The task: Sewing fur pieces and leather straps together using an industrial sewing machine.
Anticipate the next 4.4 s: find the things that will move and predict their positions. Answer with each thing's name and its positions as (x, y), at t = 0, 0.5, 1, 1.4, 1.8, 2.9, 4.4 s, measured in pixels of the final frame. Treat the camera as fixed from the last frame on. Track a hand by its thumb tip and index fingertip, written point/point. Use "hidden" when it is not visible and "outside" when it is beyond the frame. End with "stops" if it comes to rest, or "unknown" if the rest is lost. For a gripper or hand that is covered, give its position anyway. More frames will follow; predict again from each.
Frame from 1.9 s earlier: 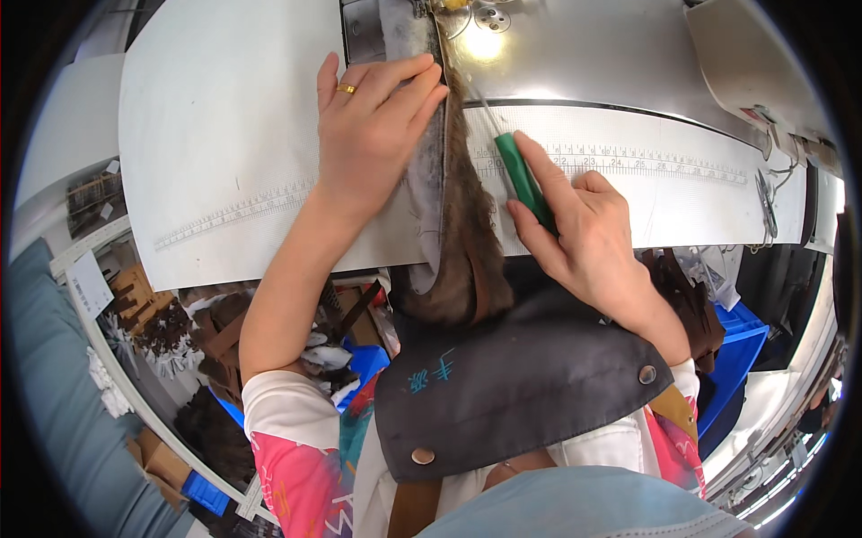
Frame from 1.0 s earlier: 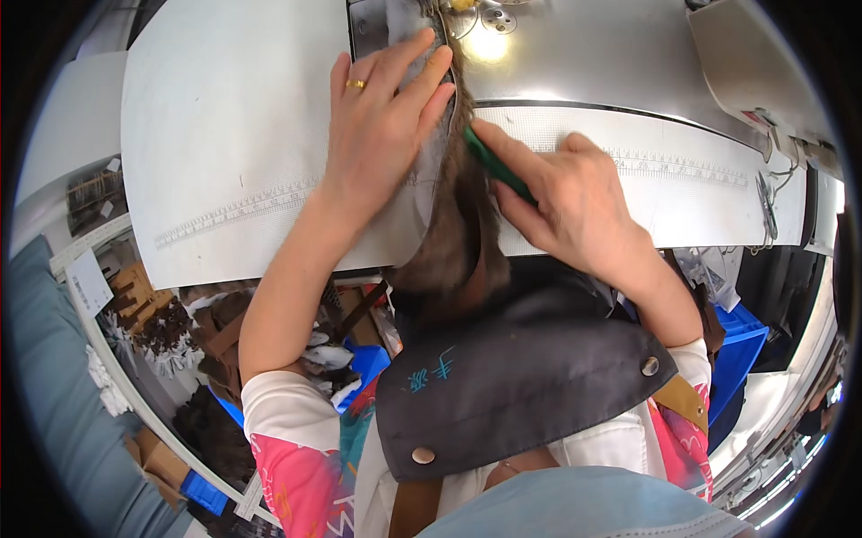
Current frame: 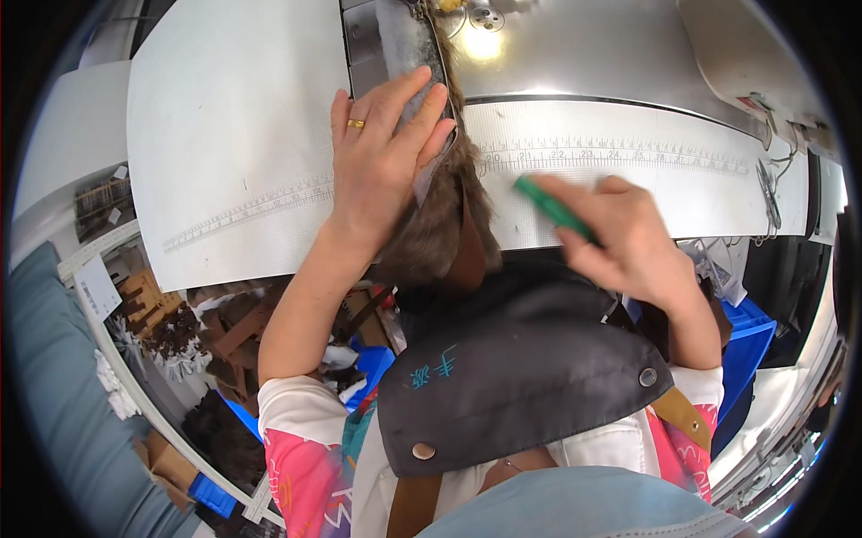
green-handled awl: (541, 199) (487, 87) (534, 137) (487, 72) (518, 70) (556, 190) (504, 181)
brown and grey fur piece: (434, 172) (443, 168) (439, 174) (444, 170) (445, 169) (437, 172) (416, 175)
left hand: (444, 126)/(446, 93) (444, 128)/(448, 90) (442, 124)/(446, 88) (445, 129)/(457, 89) (447, 124)/(451, 86) (439, 132)/(447, 98) (415, 88)/(426, 79)
right hand: (568, 218)/(546, 163) (498, 128)/(499, 76) (562, 163)/(536, 110) (513, 105)/(491, 62) (532, 96)/(518, 54) (579, 210)/(553, 154) (524, 220)/(508, 159)

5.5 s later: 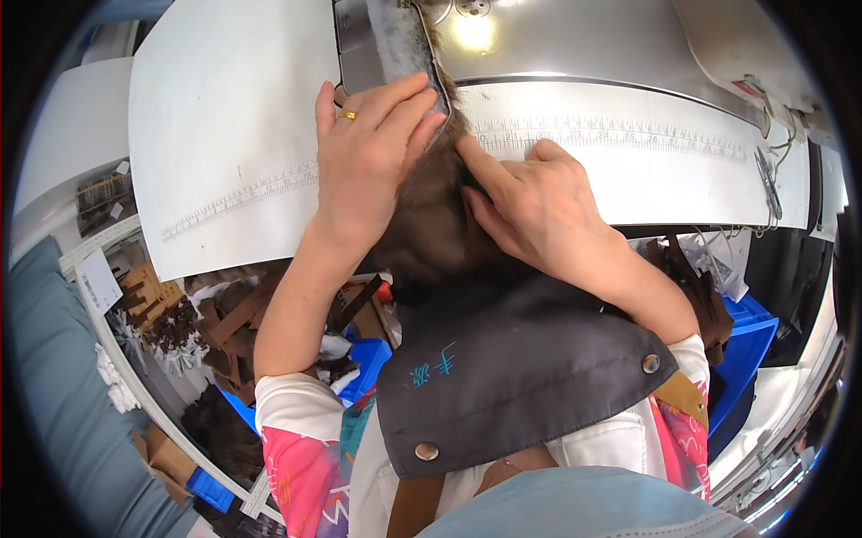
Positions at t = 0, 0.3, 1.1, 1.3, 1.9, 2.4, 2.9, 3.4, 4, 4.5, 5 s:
green-handled awl: (467, 176) (536, 168) (522, 157) (565, 113) (519, 69) (497, 65) (478, 140) (538, 133) (467, 170) (467, 121) (479, 166)
brown and grey fur piece: (428, 161) (424, 159) (428, 156) (431, 157) (433, 146) (413, 136) (403, 133) (422, 135) (422, 131) (412, 114) (397, 104)
brown leather strap: (474, 235) (474, 233) (477, 231) (479, 233) (481, 225) (474, 191) (468, 191) (456, 211) (457, 208) (462, 183) (456, 184)
left hand: (428, 119)/(431, 97) (425, 127)/(426, 103) (428, 130)/(436, 99) (432, 131)/(435, 101) (424, 127)/(440, 95) (412, 68)/(420, 43) (397, 72)/(410, 48) (417, 110)/(417, 79) (420, 112)/(427, 80) (416, 66)/(421, 40) (389, 50)/(408, 27)
right hand: (477, 191)/(469, 143) (538, 194)/(521, 143) (556, 185)/(517, 134) (580, 153)/(547, 99) (534, 89)/(506, 49) (520, 88)/(495, 50) (491, 172)/(482, 124) (539, 170)/(542, 111) (489, 196)/(471, 142) (484, 144)/(455, 89) (497, 197)/(488, 144)

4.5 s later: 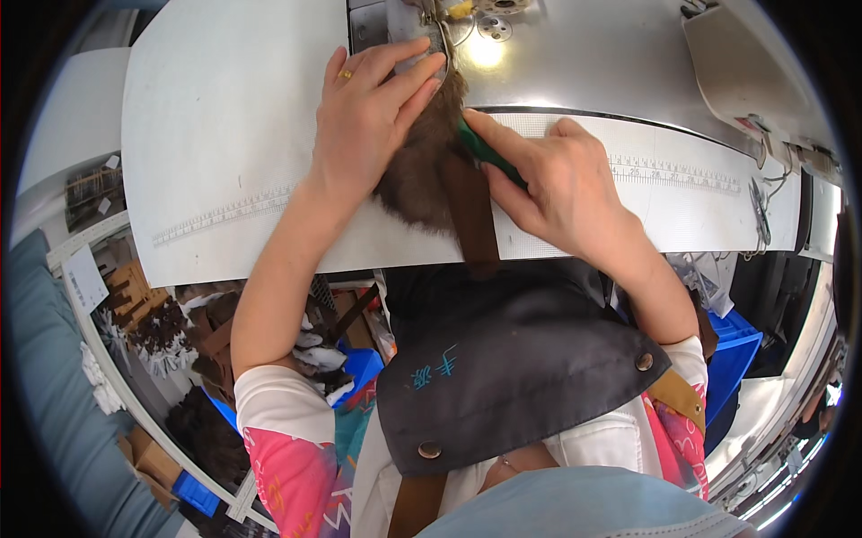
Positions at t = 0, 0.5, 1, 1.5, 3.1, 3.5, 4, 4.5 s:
green-handled awl: (481, 148) (492, 195) (487, 235) (465, 255) (486, 226) (468, 139) (472, 180) (485, 136)
brown leather strap: (470, 208) (465, 210) (461, 238) (460, 184) (434, 248) stops
left hand: (431, 85)/(439, 59) (406, 68)/(428, 45) (438, 174)/(419, 151) (414, 161)/(411, 168) (444, 94)/(437, 47) (440, 101)/(434, 58) (432, 113)/(433, 79) (434, 117)/(442, 83)
right hand: (495, 171)/(472, 114) (507, 226)/(502, 173) (502, 256)/(487, 209) (475, 236)/(480, 222) (501, 240)/(495, 184) (468, 164)/(481, 111) (492, 193)/(477, 146) (493, 162)/(497, 114)

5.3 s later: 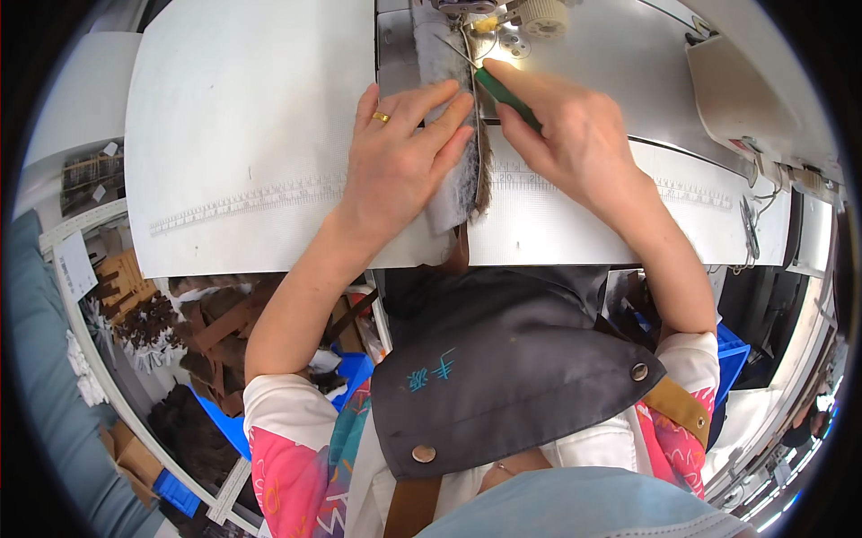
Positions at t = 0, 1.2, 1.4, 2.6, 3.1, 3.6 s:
green-handled awl: (496, 87) (535, 136) (504, 153) (482, 190) (491, 145) (524, 157)
brown and grey fur piece: (455, 134) (443, 111) (448, 107) (443, 104) (445, 82) (438, 84)
brown leather strap: (458, 249) (439, 223) (441, 227) (445, 225) (446, 190) (438, 172)
left hand: (461, 134)/(466, 102) (450, 118)/(453, 93) (454, 132)/(453, 106) (449, 143)/(456, 116) (451, 110)/(455, 82) (433, 90)/(446, 71)
right hand: (511, 111)/(498, 69) (532, 160)/(532, 124) (505, 177)/(511, 138) (494, 206)/(479, 160) (502, 162)/(488, 123) (527, 185)/(525, 138)

